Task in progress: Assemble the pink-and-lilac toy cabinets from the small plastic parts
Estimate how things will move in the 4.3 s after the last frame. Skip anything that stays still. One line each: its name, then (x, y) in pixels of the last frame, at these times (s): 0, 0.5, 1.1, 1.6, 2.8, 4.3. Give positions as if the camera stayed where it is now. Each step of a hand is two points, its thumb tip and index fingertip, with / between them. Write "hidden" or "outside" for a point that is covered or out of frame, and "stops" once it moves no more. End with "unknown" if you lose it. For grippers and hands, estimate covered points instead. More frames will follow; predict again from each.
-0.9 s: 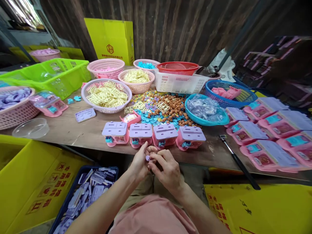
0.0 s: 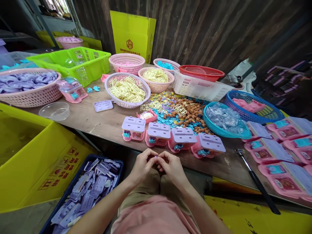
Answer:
small round lilac plastic part: (156, 158) hidden hidden hidden (133, 146) (127, 146)
left hand: (158, 159)/(159, 159) (160, 139)/(157, 130) (164, 138)/(155, 132) (165, 130)/(155, 127) (133, 142)/(136, 147) (130, 141)/(128, 150)
right hand: (157, 157)/(157, 161) (155, 144)/(154, 147) (158, 146)/(157, 149) (158, 146)/(156, 149) (134, 147)/(132, 149) (131, 144)/(129, 150)

